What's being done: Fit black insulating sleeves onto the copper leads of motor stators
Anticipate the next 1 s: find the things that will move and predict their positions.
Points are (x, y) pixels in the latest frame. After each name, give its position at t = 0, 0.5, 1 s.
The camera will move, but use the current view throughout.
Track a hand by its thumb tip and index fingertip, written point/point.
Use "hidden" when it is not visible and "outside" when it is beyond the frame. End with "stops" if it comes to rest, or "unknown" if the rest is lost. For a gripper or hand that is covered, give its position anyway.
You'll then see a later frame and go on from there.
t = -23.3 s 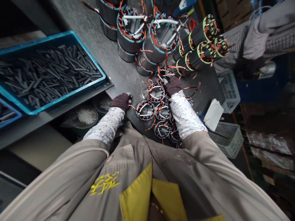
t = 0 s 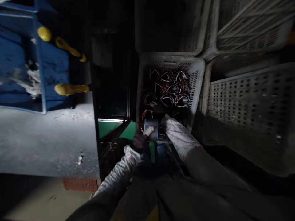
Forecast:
black stator with copper leads: (151, 130) (159, 89) hidden
left hand: (154, 133)/(156, 132) (165, 94)/(164, 85) (155, 120)/(149, 102)

